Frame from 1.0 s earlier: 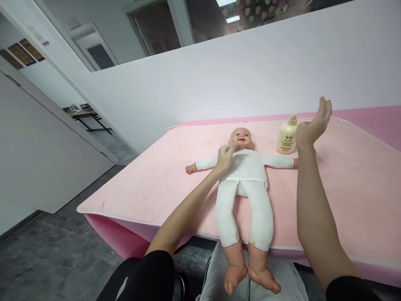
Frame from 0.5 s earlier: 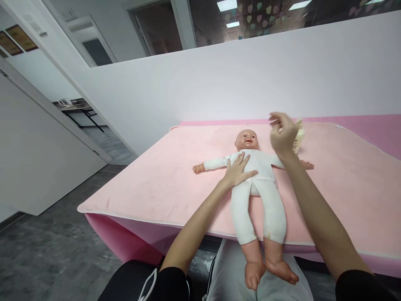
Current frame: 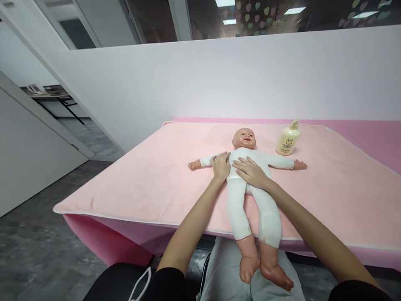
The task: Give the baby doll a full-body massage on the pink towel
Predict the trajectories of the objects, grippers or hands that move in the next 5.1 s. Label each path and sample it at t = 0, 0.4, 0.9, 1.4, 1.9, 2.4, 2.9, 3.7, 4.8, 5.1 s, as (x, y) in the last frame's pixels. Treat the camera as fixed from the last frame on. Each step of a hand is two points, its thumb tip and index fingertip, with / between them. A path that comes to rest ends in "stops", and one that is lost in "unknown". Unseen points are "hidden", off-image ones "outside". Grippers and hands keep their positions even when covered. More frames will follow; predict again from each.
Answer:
left hand: (226, 159)/(231, 153) (242, 162)/(246, 160) (250, 163)/(246, 151) (227, 157)/(232, 153) (253, 168)/(259, 168) (243, 159)/(241, 150) (230, 156)/(230, 150) (257, 171)/(261, 164) (231, 156)/(229, 151) (224, 155)/(221, 156)
right hand: (237, 170)/(230, 164) (245, 159)/(243, 151) (261, 156)/(254, 151) (241, 168)/(232, 166) (258, 154)/(254, 150) (253, 163)/(245, 161) (242, 164)/(238, 157) (260, 156)/(255, 154) (255, 154)/(258, 154) (268, 156)/(271, 157)

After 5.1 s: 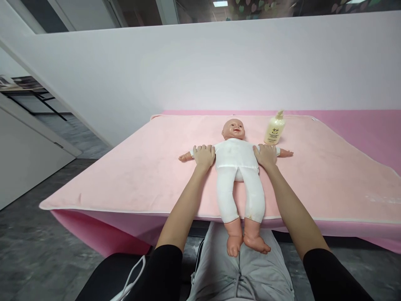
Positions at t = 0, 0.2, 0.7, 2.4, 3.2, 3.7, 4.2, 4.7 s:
left hand: (213, 148)/(211, 149) (209, 149)/(205, 150) (196, 146)/(194, 152) (216, 145)/(207, 131) (216, 147)/(213, 133) unknown
right hand: (256, 147)/(259, 148) (263, 146)/(267, 148) (275, 145)/(278, 148) (253, 148)/(257, 130) (252, 149)/(251, 136) (269, 144)/(272, 144) (260, 146)/(267, 130) (252, 153)/(243, 141)

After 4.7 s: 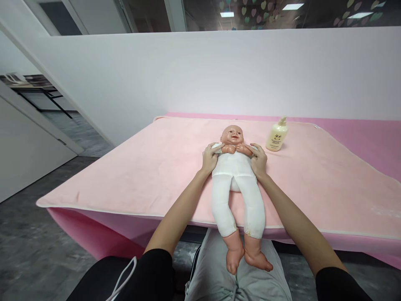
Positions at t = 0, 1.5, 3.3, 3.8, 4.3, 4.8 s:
left hand: (215, 155)/(224, 145) (214, 150)/(214, 137) unknown
right hand: (254, 158)/(245, 146) (254, 153)/(255, 140) (258, 153)/(260, 143) (254, 159)/(247, 148) (265, 150)/(274, 147) (259, 150)/(266, 140)

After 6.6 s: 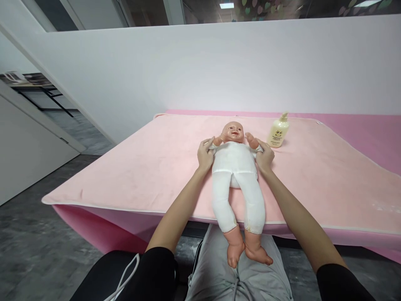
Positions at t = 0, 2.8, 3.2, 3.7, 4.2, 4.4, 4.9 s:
right hand: (259, 151)/(255, 140) (260, 153)/(254, 140) (256, 154)/(248, 145) (267, 149)/(280, 141) (261, 150)/(259, 138) (256, 154)/(248, 145) (264, 148)/(269, 140)

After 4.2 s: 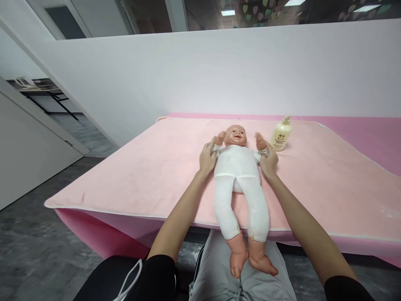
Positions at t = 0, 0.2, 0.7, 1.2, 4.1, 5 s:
left hand: (216, 151)/(216, 137) (216, 156)/(226, 145) (207, 148)/(201, 139) (213, 152)/(213, 138) unknown
right hand: (263, 154)/(262, 141) (259, 157)/(251, 149) (266, 152)/(272, 144) (268, 153)/(267, 140) (274, 151)/(276, 147) (274, 149)/(278, 148)

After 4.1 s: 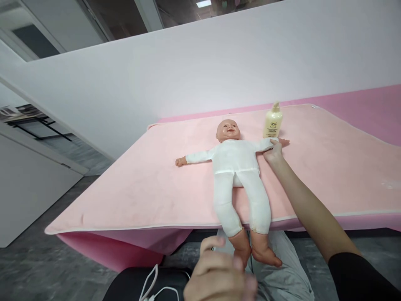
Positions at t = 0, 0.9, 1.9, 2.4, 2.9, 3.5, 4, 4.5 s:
baby doll in white bodysuit: (236, 169) (236, 169) (237, 170) (236, 170) (236, 171) (237, 174) (236, 177) (236, 177)
right hand: (269, 141)/(270, 136) (269, 139)/(274, 137) (268, 140)/(273, 139) (255, 143)/(262, 137) (256, 141)/(259, 130) (251, 145)/(249, 137) (249, 147)/(248, 150) (247, 149)/(249, 147)

